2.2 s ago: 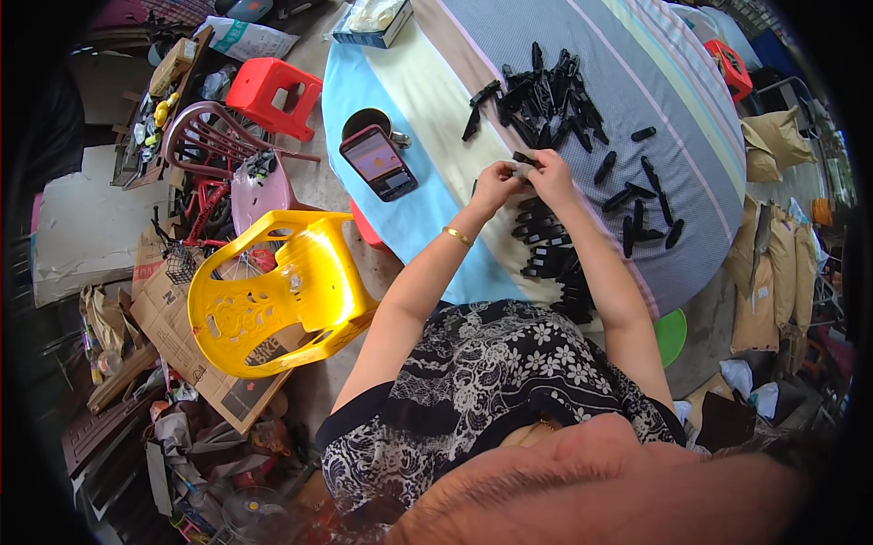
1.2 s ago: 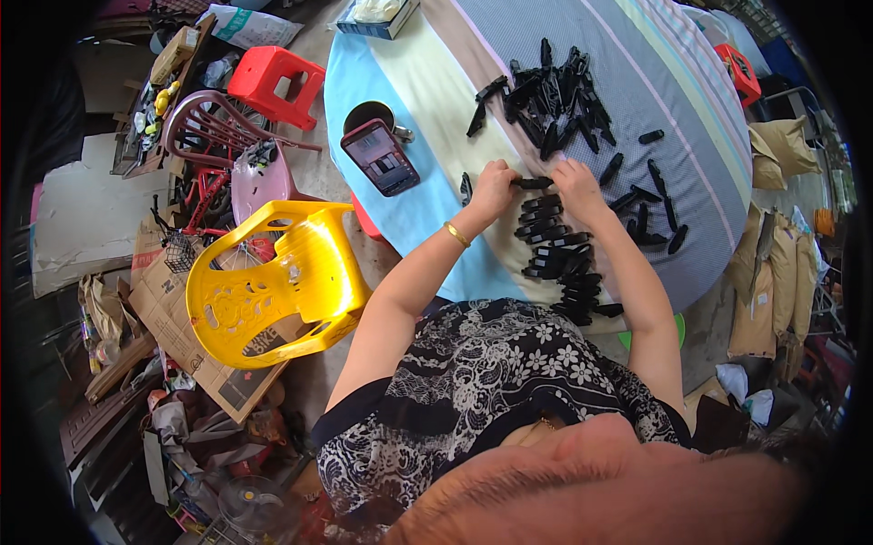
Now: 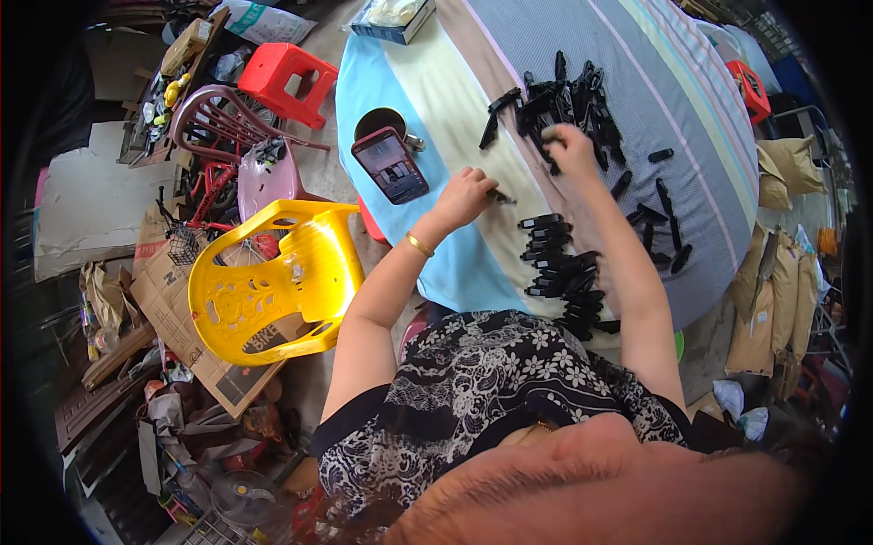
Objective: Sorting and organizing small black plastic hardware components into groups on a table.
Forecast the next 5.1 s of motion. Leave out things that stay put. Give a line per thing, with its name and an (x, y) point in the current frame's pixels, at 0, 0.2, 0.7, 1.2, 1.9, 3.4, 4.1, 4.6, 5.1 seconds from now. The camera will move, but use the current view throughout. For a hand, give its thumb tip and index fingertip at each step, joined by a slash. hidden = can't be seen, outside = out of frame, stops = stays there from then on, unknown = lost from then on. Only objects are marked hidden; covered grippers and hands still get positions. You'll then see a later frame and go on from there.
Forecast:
black plastic clip: (499, 198) (523, 190) (516, 195) (520, 195) (526, 213) (526, 213) hidden hidden hidden
black plastic clip: (488, 131) (488, 131) (488, 131) (488, 131) (492, 130) (517, 193) (522, 208) stops
black plastic clip: (503, 99) (503, 99) (503, 99) (503, 99) (503, 99) (503, 99) (503, 99) (494, 131) (525, 189)
left hand: (484, 198)/(494, 190) (500, 192)/(510, 179) (501, 195)/(506, 187) (500, 202)/(503, 192) (503, 156)/(488, 137) (502, 198)/(502, 189) (504, 147)/(501, 139) (482, 144)/(483, 135) (504, 193)/(511, 184)
right hand: (553, 147)/(544, 137) (552, 191)/(539, 184) (553, 190)/(545, 177) (545, 196)/(537, 191) (529, 125)/(524, 117) (539, 199)/(539, 198) (555, 116)/(557, 112) (556, 149)/(555, 139) (548, 195)/(542, 189)

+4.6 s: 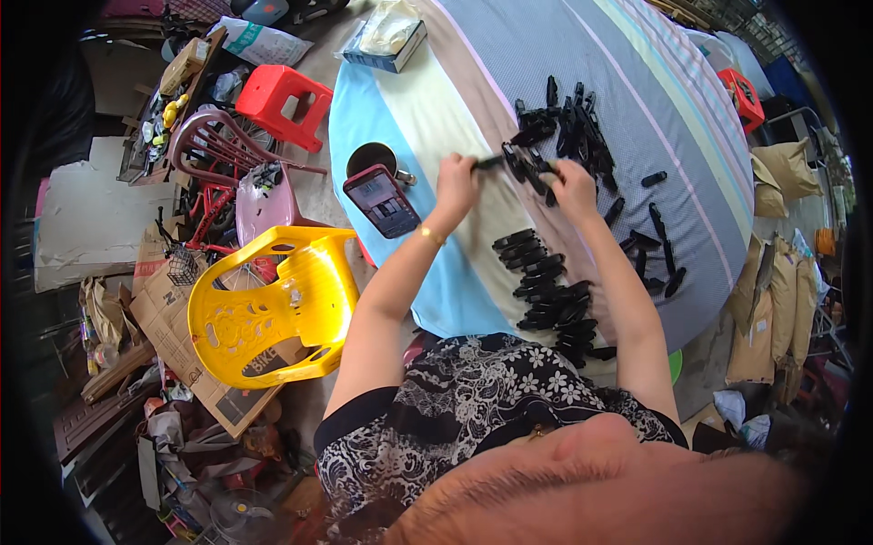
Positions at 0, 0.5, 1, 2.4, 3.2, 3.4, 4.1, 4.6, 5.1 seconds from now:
black plastic clip: (487, 162) (518, 221) (519, 236) hidden hidden hidden hidden hidden hidden
black plastic clip: (514, 162) (514, 162) (514, 162) (509, 216) (510, 221) (506, 221) (520, 244) (520, 244) hidden
black plastic clip: hidden hidden hidden (536, 169) (532, 181) (532, 181) (536, 169) (537, 205) (531, 214)
left hand: (476, 174)/(477, 165) (498, 222)/(505, 213) (500, 237)/(506, 231) (496, 211)/(502, 192) (493, 225)/(495, 217) (496, 226)/(498, 219) (542, 200)/(535, 176) (519, 211)/(527, 193) (515, 223)/(520, 204)
right hand: (549, 178)/(548, 168) (541, 225)/(535, 219) (537, 210)/(535, 205) (542, 186)/(541, 171) (533, 226)/(528, 221) (522, 224)/(517, 221) (590, 129)/(585, 123) (609, 179)/(609, 170) (542, 223)/(538, 211)

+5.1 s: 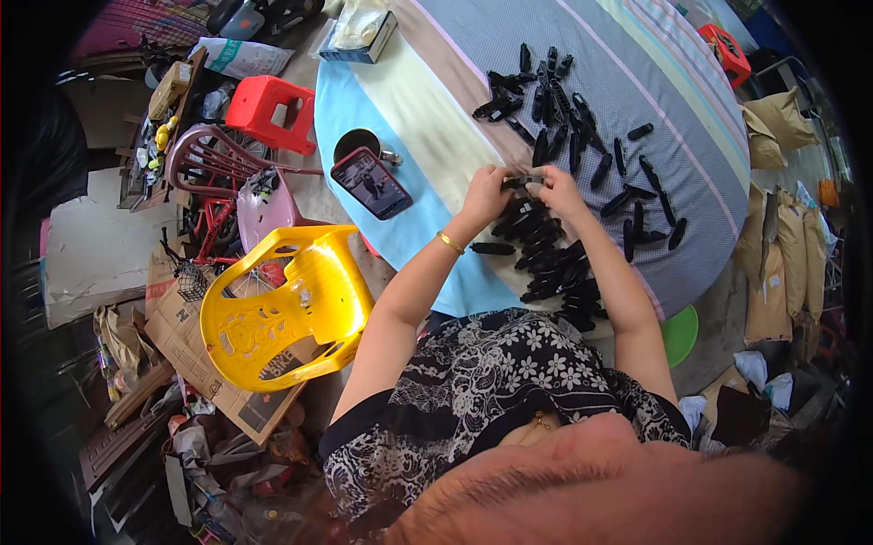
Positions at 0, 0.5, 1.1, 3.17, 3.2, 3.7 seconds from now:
bunch of black plastic clips: (551, 259) (551, 259) (551, 259) (561, 286) (559, 288) (562, 309)
left hand: (505, 192)/(508, 173) (508, 176)/(516, 158) (507, 184)/(507, 176) (547, 273)/(557, 263) (547, 276)/(557, 266) (540, 316)/(549, 311)
right hand: (532, 189)/(528, 178) (542, 193)/(538, 186) (538, 185)/(536, 174) (575, 300)/(570, 291) (578, 300)/(570, 292) (581, 309)/(564, 322)

